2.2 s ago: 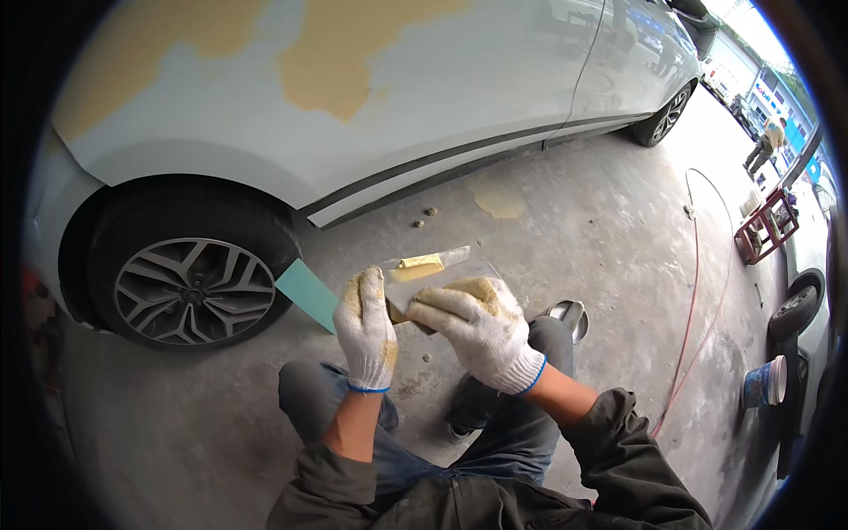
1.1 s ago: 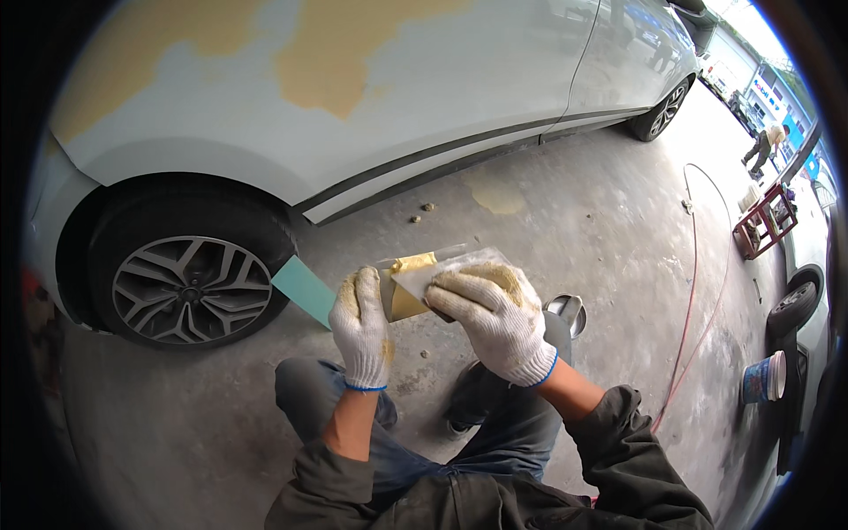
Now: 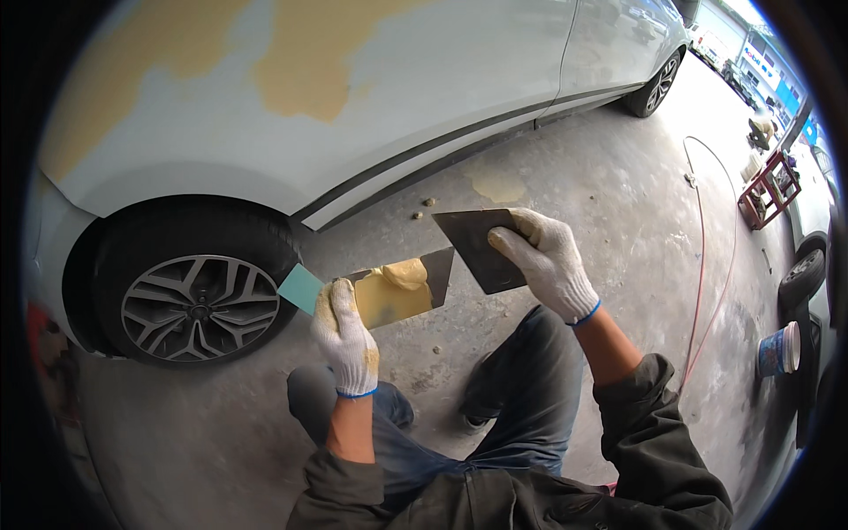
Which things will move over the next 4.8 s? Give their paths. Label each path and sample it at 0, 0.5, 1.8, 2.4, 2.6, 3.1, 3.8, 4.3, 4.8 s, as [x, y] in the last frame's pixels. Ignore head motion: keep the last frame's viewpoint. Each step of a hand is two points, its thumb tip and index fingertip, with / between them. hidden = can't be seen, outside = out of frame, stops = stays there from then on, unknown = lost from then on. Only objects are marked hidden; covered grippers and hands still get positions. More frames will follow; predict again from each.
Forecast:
metal mixing blade: [395, 289] [401, 300] [409, 290] [384, 274] [387, 260] [384, 267] [397, 265] [386, 277] [406, 293]
metal putty scraper: [482, 246] [435, 299] [433, 238] [430, 222] [423, 281] [424, 296] [432, 282] [427, 308] [448, 261]
teal plastic spreader: [303, 290] [319, 300] [289, 296] [285, 294] [289, 295] [292, 292] [295, 295] stops
left hand: [336, 285]/[350, 285] [383, 306]/[398, 296] [351, 264]/[362, 267] [332, 266]/[344, 271] [332, 267]/[345, 270] [336, 276]/[348, 276] [344, 273]/[358, 275] [340, 277]/[354, 278] [350, 278]/[363, 283]
right hand: [494, 235]/[486, 222] [443, 270]/[435, 268] [457, 236]/[439, 216] [462, 253]/[440, 229] [436, 320]/[406, 304] [438, 324]/[409, 308] [444, 323]/[411, 306] [441, 333]/[414, 318] [464, 277]/[443, 257]

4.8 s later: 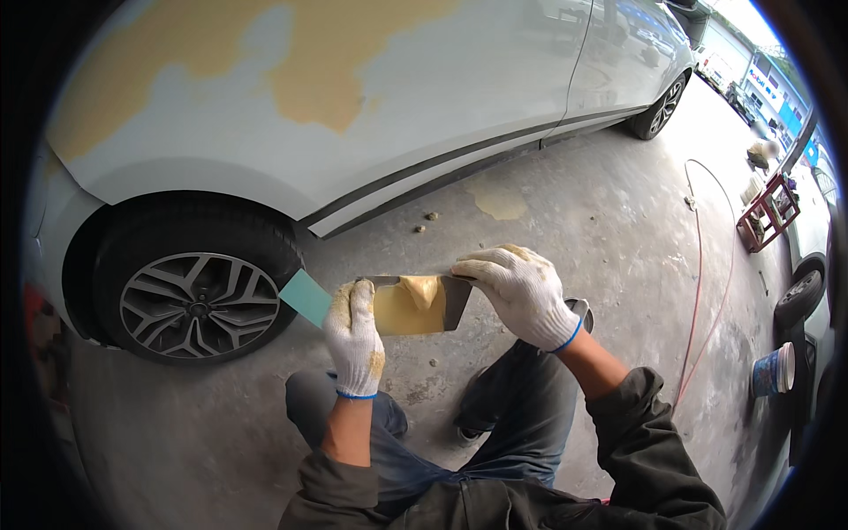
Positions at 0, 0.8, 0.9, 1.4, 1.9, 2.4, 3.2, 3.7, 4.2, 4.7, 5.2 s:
metal mixing blade: [413, 303] [403, 282] [409, 299] [383, 286] [382, 286] [430, 309] [395, 279] [392, 280] [414, 291] [407, 265] [421, 305]
metal putty scraper: [457, 274] [442, 307] [444, 283] [481, 247] [428, 295] [482, 221] [448, 304] [435, 299] [454, 261] [434, 277] [435, 275]
teal plastic spreader: [307, 297] [309, 297] [313, 297] [301, 289] [324, 295] [326, 299] [302, 295] [299, 300] [303, 306] stops
left hand: [359, 285]/[371, 291] [356, 284]/[369, 284] [365, 286]/[377, 287] [325, 280]/[337, 279] [354, 295]/[364, 285] [398, 298]/[399, 298] [341, 280]/[354, 281] [344, 285]/[358, 285] [362, 279]/[374, 283] [354, 278]/[367, 278] [368, 281]/[378, 281]
right hand: [471, 291]/[452, 270] [456, 331]/[433, 314] [463, 311]/[444, 290] [495, 251]/[483, 234] [436, 268]/[427, 266] [505, 217]/[492, 199] [441, 340]/[414, 323] [444, 324]/[422, 308] [468, 285]/[450, 266] [436, 322]/[413, 303] [463, 287]/[442, 264]

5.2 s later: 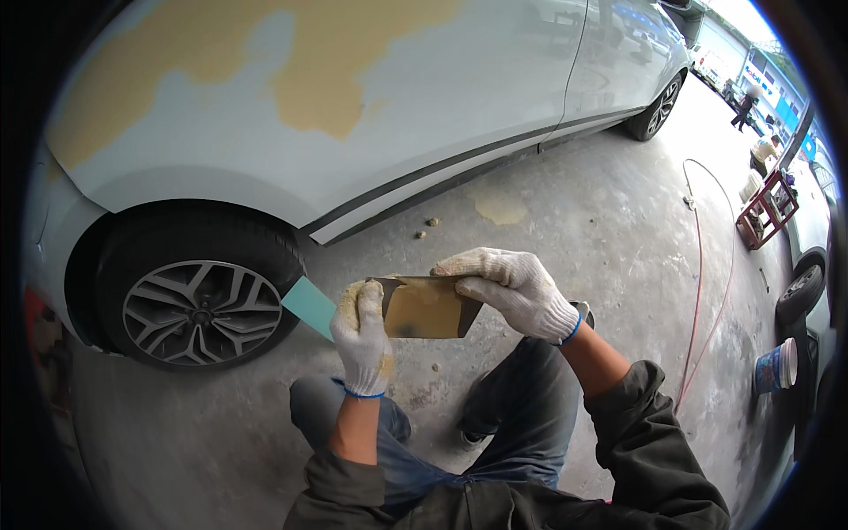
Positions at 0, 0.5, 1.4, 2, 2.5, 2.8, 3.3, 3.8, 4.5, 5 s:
metal mixing blade: [424, 309] [380, 275] [413, 293] [406, 265] [419, 303] [401, 289] [409, 267] [417, 304] [398, 292] [441, 309]
metal putty scraper: [437, 278] [432, 316] [460, 266] [436, 281] [438, 274] [441, 267] [442, 290] [442, 276] [437, 303] [471, 246]
teal plastic spreader: [311, 306] [376, 340] [311, 299] [310, 300] [314, 298] [313, 300] [314, 299] [316, 298] [331, 304] [324, 307]
left hand: [371, 285]/[382, 285] [327, 271]/[335, 266] [358, 276]/[369, 278] [358, 276]/[367, 274] [368, 278]/[380, 280] [359, 276]/[369, 277] [355, 276]/[368, 273] [365, 279]/[379, 280] [381, 296]/[392, 297] [401, 292]/[407, 294]
right hand: [465, 290]/[444, 267] [419, 352]/[400, 332] [474, 281]/[456, 263] [435, 329]/[412, 307] [464, 282]/[446, 264] [454, 300]/[434, 279] [432, 335]/[410, 316] [463, 287]/[446, 270] [446, 276]/[437, 273] [495, 238]/[478, 219]

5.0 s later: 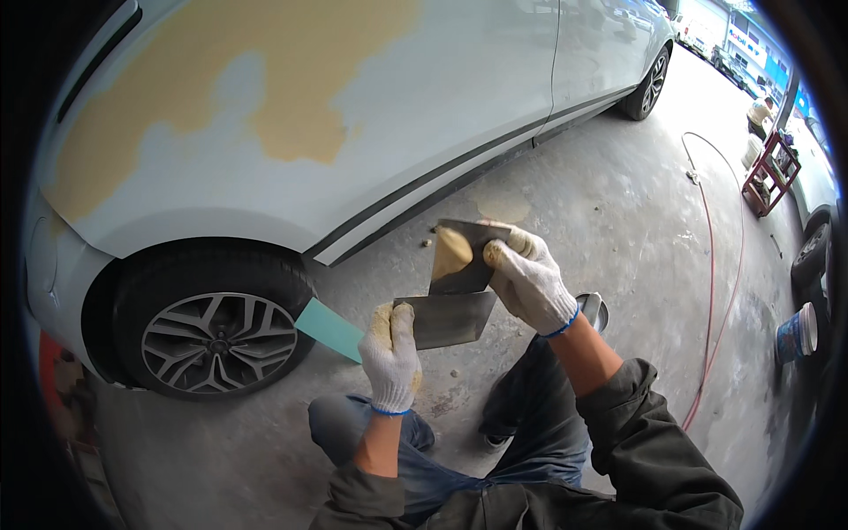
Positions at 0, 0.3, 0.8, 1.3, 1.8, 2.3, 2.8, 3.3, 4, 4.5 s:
metal mixing blade: [444, 321] [424, 319] [405, 294] [403, 303] [415, 312] [408, 285] [422, 324] [398, 303] [435, 333] [396, 314]
metal putty scraper: [465, 257] [448, 287] [442, 327] [440, 295] [442, 276] [439, 299] [434, 296] [448, 336] [432, 296] [459, 295]
left hand: [403, 309]/[409, 309] [372, 301]/[380, 301] [359, 302]/[372, 304] [362, 304]/[373, 301] [368, 305]/[382, 309] [360, 307]/[372, 301] [373, 310]/[385, 307] [353, 310]/[365, 310] [387, 316]/[397, 314] [350, 314]/[359, 309]
right hand: [488, 247]/[471, 228] [470, 292]/[452, 279] [452, 345]/[427, 332] [455, 319]/[440, 303] [463, 307]/[441, 290] [439, 348]/[414, 333] [454, 307]/[436, 289] [444, 365]/[419, 352] [458, 305]/[438, 287] [464, 273]/[456, 265]

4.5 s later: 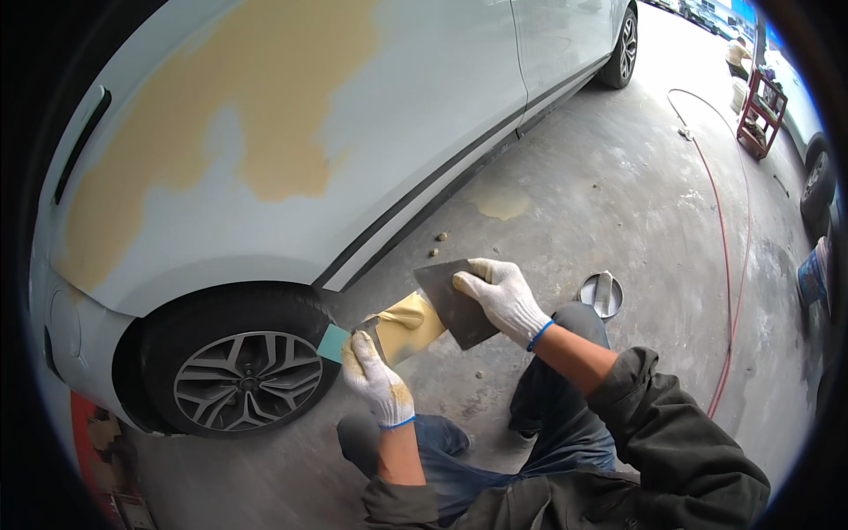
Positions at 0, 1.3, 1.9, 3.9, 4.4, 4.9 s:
metal mixing blade: [403, 329] [430, 340] [404, 316] [422, 335] [402, 330] [424, 337]
metal putty scraper: [458, 301] [438, 299] [439, 331] [444, 300] [434, 301] [416, 305]
left hand: [358, 335]/[367, 329] [377, 329]/[386, 328] [359, 333]/[369, 329] [371, 328]/[382, 324] [367, 332]/[375, 324] [371, 332]/[383, 329]
right hand: [460, 279]/[452, 272] [457, 305]/[439, 292] [454, 359]/[424, 349] [461, 307]/[441, 295] [447, 347]/[417, 334] [447, 316]/[427, 299]

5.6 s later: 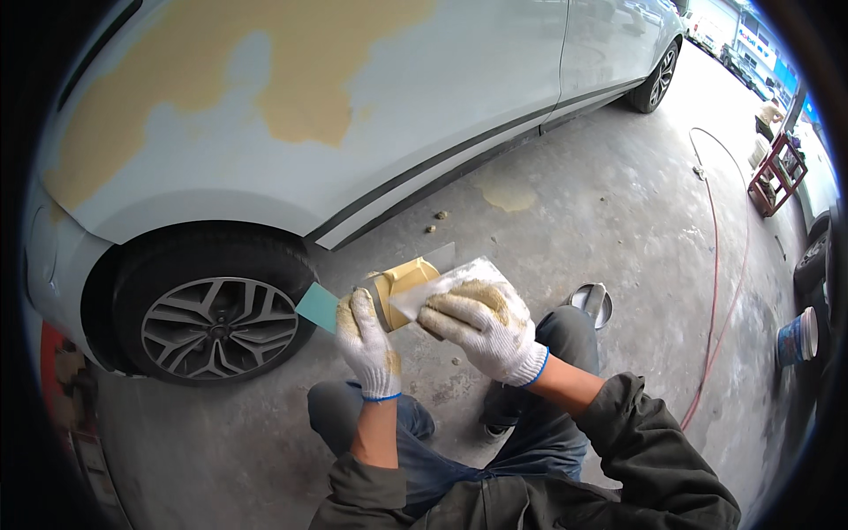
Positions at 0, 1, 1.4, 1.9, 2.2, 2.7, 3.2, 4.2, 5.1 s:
metal mixing blade: [407, 285] [394, 298] [398, 290] [450, 326] [416, 314] [377, 303] [389, 273] [392, 288] [416, 316]
metal putty scraper: [445, 289] [471, 248] [445, 296] [468, 235] [426, 278] [421, 264] [416, 292] [432, 316] [422, 287]
left hand: [357, 295]/[368, 292] [342, 296]/[351, 293] [369, 301]/[377, 295] [403, 315]/[410, 315] [357, 297]/[368, 295] [328, 296]/[340, 291] [329, 303]/[339, 293] [338, 303]/[351, 300] [358, 303]/[369, 299]
right hand: [448, 336]/[423, 316] [485, 249]/[474, 235] [448, 268]/[443, 271] [487, 229]/[473, 217] [453, 287]/[432, 271] [437, 305]/[411, 286] [417, 348]/[390, 332] [430, 358]/[401, 345] [448, 297]/[423, 275]

